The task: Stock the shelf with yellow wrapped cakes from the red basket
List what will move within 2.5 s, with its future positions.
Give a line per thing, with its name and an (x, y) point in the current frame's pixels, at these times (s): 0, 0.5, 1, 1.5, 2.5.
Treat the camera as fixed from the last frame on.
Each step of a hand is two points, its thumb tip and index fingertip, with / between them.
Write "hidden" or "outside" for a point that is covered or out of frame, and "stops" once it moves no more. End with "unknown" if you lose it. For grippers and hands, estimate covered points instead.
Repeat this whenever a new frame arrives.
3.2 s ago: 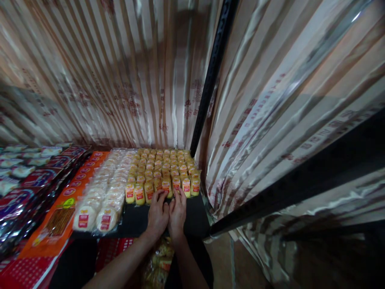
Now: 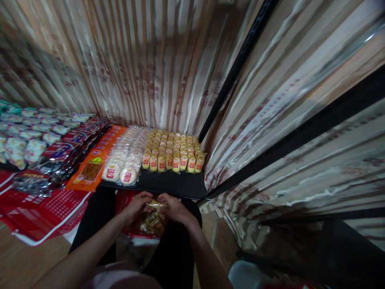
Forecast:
yellow wrapped cake: (155, 205) (170, 190) (178, 188) (180, 182) (184, 169)
left hand: (153, 200)/(152, 198) (166, 195)/(163, 188) (178, 195)/(174, 189) (183, 185)/(182, 186) (182, 183)/(186, 174)
right hand: (160, 210)/(157, 201) (174, 195)/(176, 181) (183, 185)/(184, 178) (186, 181)/(189, 174) (188, 171)/(188, 165)

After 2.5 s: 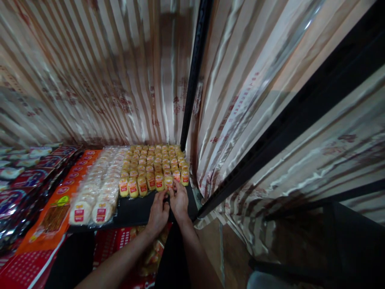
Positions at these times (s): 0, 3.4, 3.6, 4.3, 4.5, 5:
yellow wrapped cake: hidden hidden hidden (162, 218) (169, 206) (180, 192)
right hand: (172, 188)/(172, 180) (146, 255)/(143, 252) (145, 255)/(141, 250) (168, 230)/(162, 214) (174, 218)/(170, 209) (180, 203)/(183, 192)

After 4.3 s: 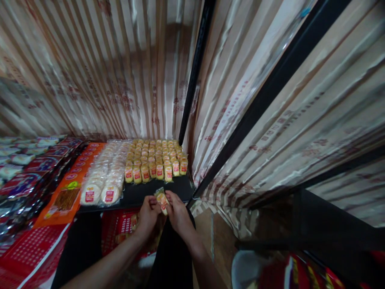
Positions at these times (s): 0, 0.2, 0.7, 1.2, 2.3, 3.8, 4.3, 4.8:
yellow wrapped cake: (162, 201) (169, 191) (178, 179) (179, 174) stops
left hand: (159, 203)/(155, 200) (165, 193)/(163, 190) (174, 181)/(175, 178) stops
right hand: (170, 205)/(164, 193) (175, 197)/(171, 190) (179, 186)/(181, 178) (178, 179)/(182, 174) (178, 180)/(178, 174) (142, 248)/(140, 248) (144, 240)/(142, 241) (145, 227)/(141, 227)

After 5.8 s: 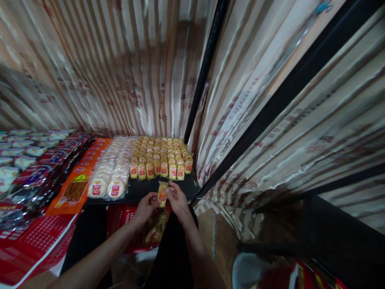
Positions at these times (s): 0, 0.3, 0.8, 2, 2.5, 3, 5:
yellow wrapped cake: (162, 194) (175, 185) (185, 180) (192, 168) stops
left hand: (162, 200)/(162, 198) (171, 191)/(172, 188) (184, 183)/(183, 183) (191, 168)/(192, 165) (189, 167)/(191, 164) (187, 167)/(190, 163) unknown
right hand: (166, 189)/(168, 184) (176, 189)/(179, 181) (186, 187)/(189, 178) (188, 184)/(193, 174) (185, 185)/(190, 173) (186, 185)/(187, 174) unknown

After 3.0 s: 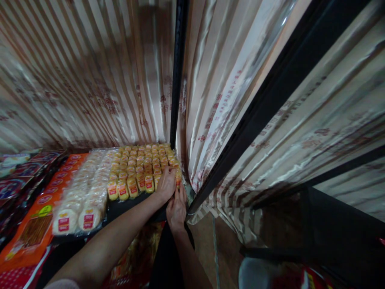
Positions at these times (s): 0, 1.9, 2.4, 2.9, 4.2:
yellow wrapped cake: hidden hidden hidden (139, 241) (150, 204)

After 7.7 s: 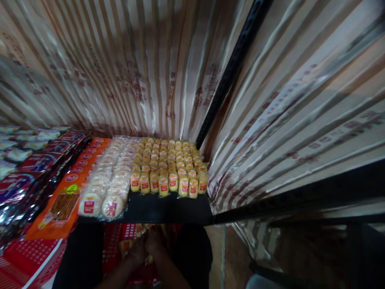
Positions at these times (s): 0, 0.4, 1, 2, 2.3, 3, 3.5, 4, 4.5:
yellow wrapped cake: hidden hidden (144, 246) (142, 236) (149, 235) (147, 226) (145, 210) (138, 198) (136, 192)

